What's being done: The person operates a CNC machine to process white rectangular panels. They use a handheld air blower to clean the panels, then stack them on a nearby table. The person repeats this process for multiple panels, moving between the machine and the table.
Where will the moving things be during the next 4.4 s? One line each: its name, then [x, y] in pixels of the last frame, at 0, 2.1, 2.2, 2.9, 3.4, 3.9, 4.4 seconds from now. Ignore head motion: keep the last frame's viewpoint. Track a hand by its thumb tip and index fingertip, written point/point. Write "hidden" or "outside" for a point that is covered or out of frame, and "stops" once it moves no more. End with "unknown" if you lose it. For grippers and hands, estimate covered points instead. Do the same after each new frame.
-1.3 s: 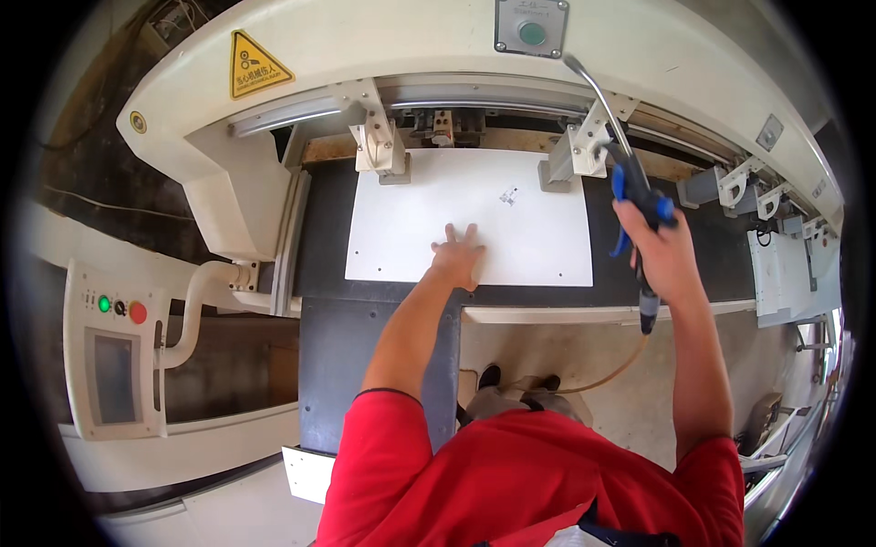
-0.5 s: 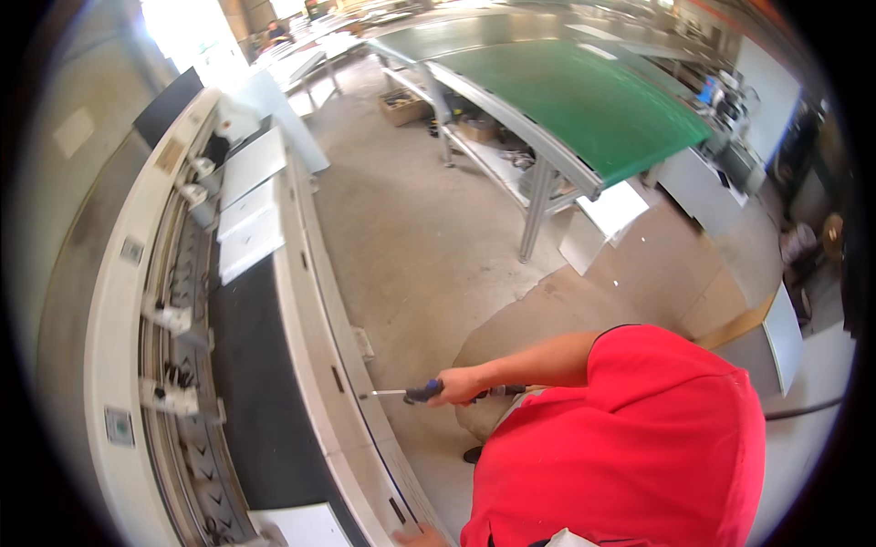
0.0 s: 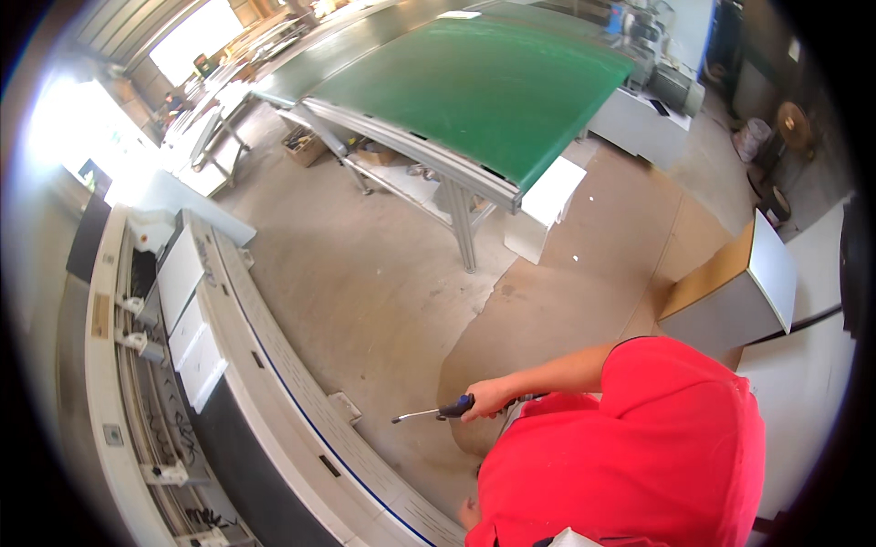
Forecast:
blue and black air blow gun: [458, 406] [455, 412] [454, 414] [431, 499] [396, 517] outside outside
right hand: [463, 423]/[480, 417] [467, 420]/[472, 414] [468, 425]/[474, 419] [436, 494]/[438, 486] [402, 515]/[412, 510] outside outside

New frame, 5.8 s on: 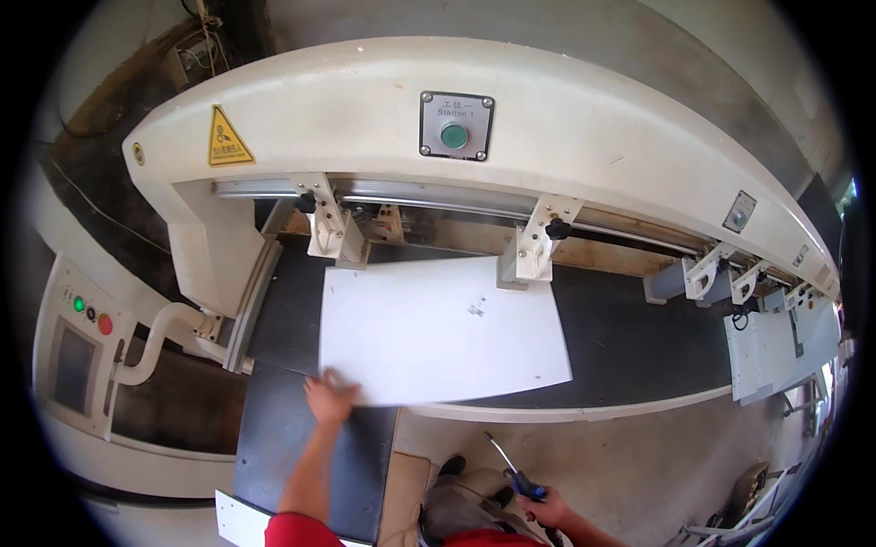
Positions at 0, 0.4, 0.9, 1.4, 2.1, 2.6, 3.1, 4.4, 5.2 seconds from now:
blue and black air blow gun: [523, 485] [555, 466] [578, 433] [578, 457] [550, 452] [569, 463] [574, 478] [596, 493] [665, 466]
medium white drilled panel: [441, 332] [519, 381] [462, 434] [422, 362] [423, 310] stops
left hand: [357, 392]/[327, 374] [430, 431]/[403, 406] [451, 523]/[443, 526] [455, 457]/[447, 429] [405, 382]/[416, 341] [425, 356]/[423, 326] [420, 131]/[419, 135] [477, 386]/[473, 361] [446, 490]/[438, 467]
right hand: [525, 494]/[527, 500] [552, 472]/[543, 477] [570, 442]/[569, 447] [569, 466]/[566, 474] [541, 465]/[534, 466] [558, 469]/[549, 471] [565, 486]/[555, 489] [578, 508]/[576, 514] [654, 466]/[650, 473]

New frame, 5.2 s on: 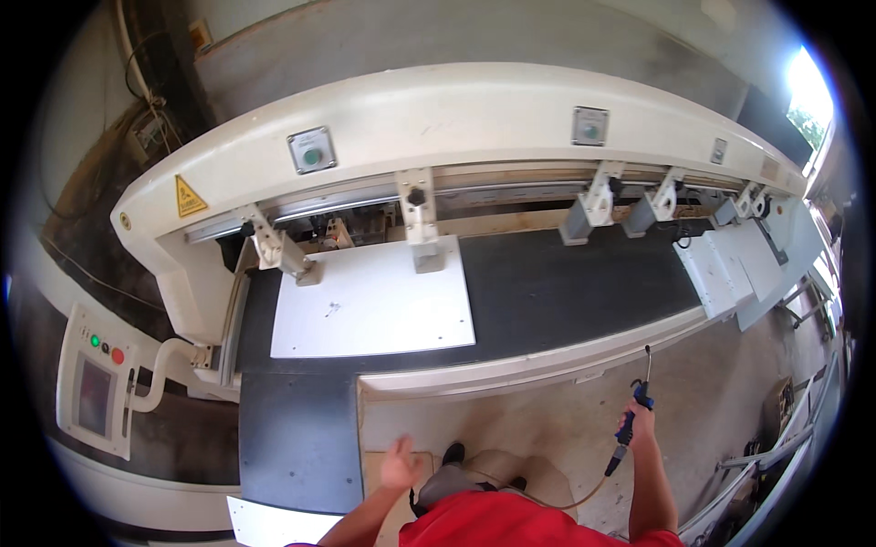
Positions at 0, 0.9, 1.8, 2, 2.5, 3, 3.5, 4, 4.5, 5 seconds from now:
blue and black air blow gun: [639, 399] [617, 485] [603, 477] [628, 451] [563, 470] [504, 408] [503, 406] [525, 419] [497, 403] [543, 314]
left hand: [421, 458]/[409, 438] [516, 442]/[506, 436] [475, 496]/[465, 490] [472, 501]/[460, 496] [466, 487]/[456, 481] [441, 453]/[435, 447] [422, 410]/[418, 401] [420, 372]/[414, 351] [424, 375]/[415, 350] [425, 376]/[407, 351]
right hand: [627, 402]/[625, 410] [592, 492]/[589, 502] [592, 478]/[591, 486] [610, 457]/[610, 462] [556, 474]/[560, 479] [505, 418]/[508, 425] [501, 418]/[503, 425] [523, 434]/[523, 441] [499, 416]/[503, 422] [541, 318]/[541, 328]

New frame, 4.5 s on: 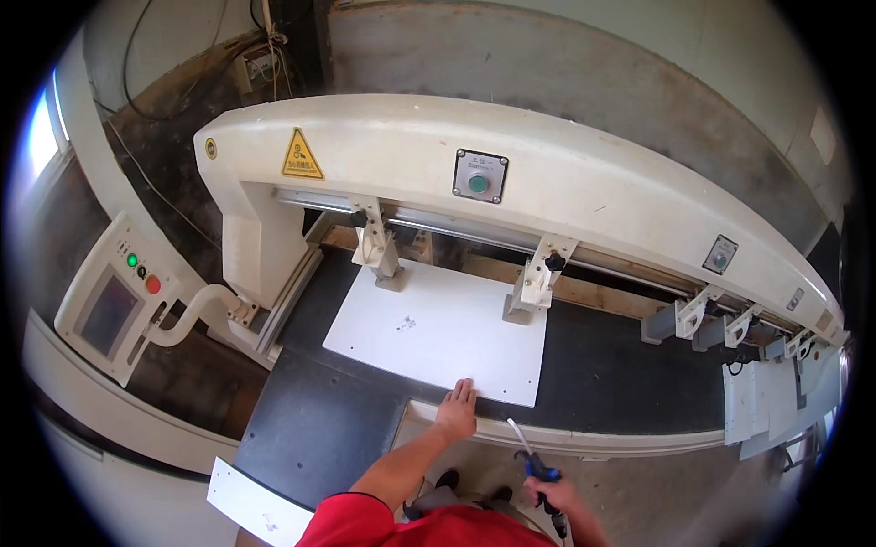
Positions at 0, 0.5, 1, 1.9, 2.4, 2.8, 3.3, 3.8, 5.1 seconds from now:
blue and black air blow gun: [538, 469] [598, 395] [616, 351] [619, 361] stops
medium white drilled panel: [441, 328] [441, 328] [445, 347] [488, 427] [622, 492] [727, 498] [781, 457] [784, 415] [797, 394]
small white drilled panel: [737, 402] [737, 402] [737, 402] [737, 402] [737, 402] [737, 402] [737, 402] [728, 401] [773, 421]
small white drilled panel: [759, 399] [759, 399] [759, 399] [759, 399] [759, 399] [759, 399] [759, 399] [759, 399] [788, 423]
stack of small white panels: hidden hidden hidden hidden hidden hidden [745, 403] [745, 403] [779, 430]
left hand: [471, 416]/[471, 389] [472, 418]/[464, 388] [474, 431]/[463, 404] [422, 458]/[433, 449] [558, 459]/[569, 448] [704, 455]/[705, 452] [754, 486]/[748, 492] [704, 433]/[695, 432] [752, 437]/[744, 438]
right hand: [532, 479]/[532, 485] [593, 397]/[589, 405] [612, 356]/[624, 345] [551, 475]/[544, 458] outside outside [757, 509]/[758, 501] [769, 446]/[768, 442] [782, 451]/[778, 449]

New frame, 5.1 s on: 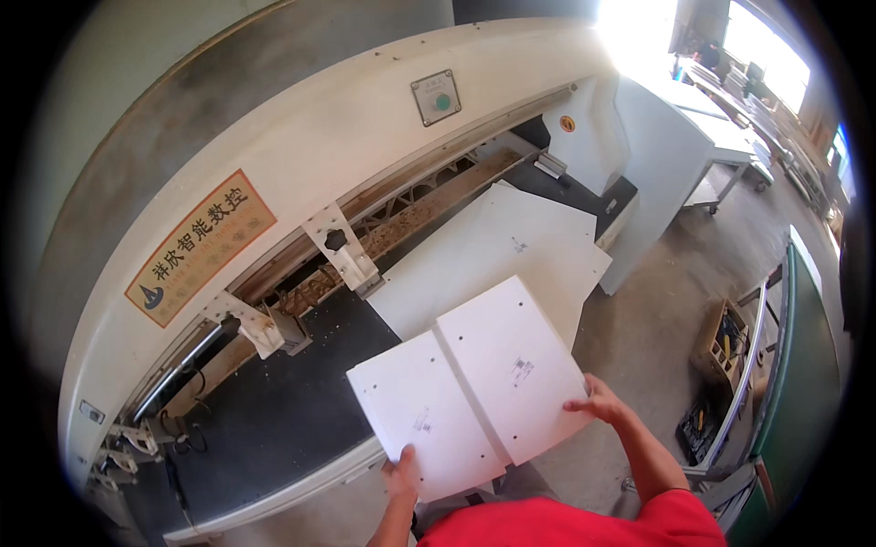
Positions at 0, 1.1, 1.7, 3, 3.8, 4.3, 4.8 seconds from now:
medium white drilled panel: [534, 260] [486, 245] [563, 275] [758, 299] [767, 196] [781, 184] [791, 185]
large white drilled panel: [452, 267] [452, 267] [507, 230] [774, 291] [778, 191] [786, 177] [791, 177]
small white drilled panel: [424, 417] [497, 362] [480, 355] [738, 284] [752, 181] [761, 166] [774, 170]
small white drilled panel: [515, 366] [542, 289] [547, 323] [771, 344] [779, 221] [786, 200] [794, 197]
stack of small white panels: [520, 372] [549, 292] [557, 331] [768, 309] [772, 193] [781, 179] [790, 179]
left hand: [408, 449]/[406, 446] [480, 388]/[457, 402] [479, 351]/[475, 357] [721, 262]/[703, 270] [735, 167]/[725, 176] [756, 153]/[751, 161] [770, 161]/[765, 167]
right hand: [564, 408]/[565, 389] [586, 235]/[590, 214] [582, 274]/[585, 281] [769, 397]/[766, 399] [793, 246]/[790, 252] [793, 235]/[791, 239] [802, 224]/[800, 230]

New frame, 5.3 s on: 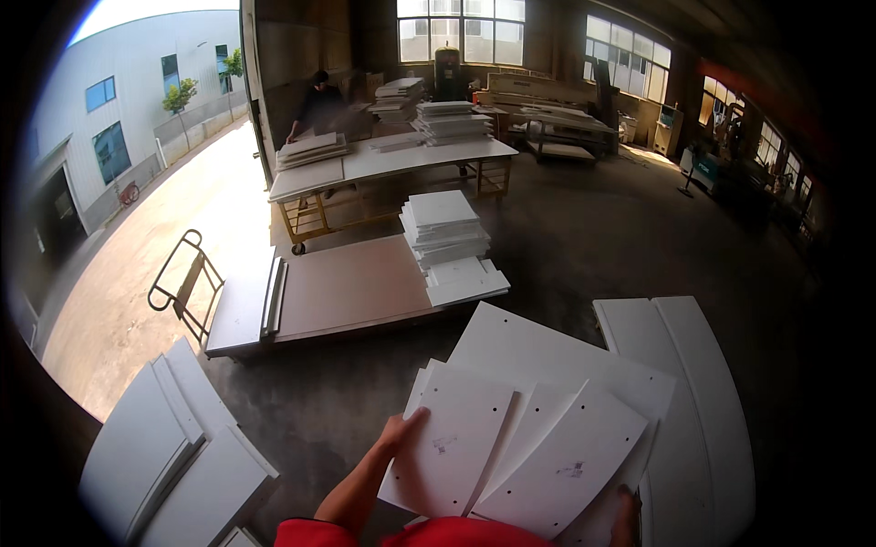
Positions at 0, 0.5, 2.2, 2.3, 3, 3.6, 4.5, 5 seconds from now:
medium white drilled panel: [527, 391] [482, 267] [428, 211] stops
large white drilled panel: [547, 369] [498, 258] [437, 212] stops
small white drilled panel: [446, 440] [446, 313] [412, 213] [413, 213] [405, 221] [413, 248] [447, 254] [447, 254]
small white drilled panel: [567, 461] [527, 300] [448, 206] [448, 206] [487, 230] [500, 276] [471, 247] [471, 247]
stack of small white panels: [534, 424] [494, 260] [440, 189] stops
left hand: [423, 409]/[420, 420] [423, 294]/[421, 314] [404, 214]/[397, 225] [405, 215]/[398, 225] [399, 225]/[396, 232] [404, 259]/[402, 262] [436, 228]/[429, 223] [406, 229]/[391, 229]
right hand: [617, 487]/[616, 484] [578, 309]/[578, 314] [471, 207]/[482, 204] [466, 207]/[477, 207] [497, 232]/[491, 241] [510, 282]/[509, 285] [470, 214]/[475, 211] [457, 220]/[468, 216]

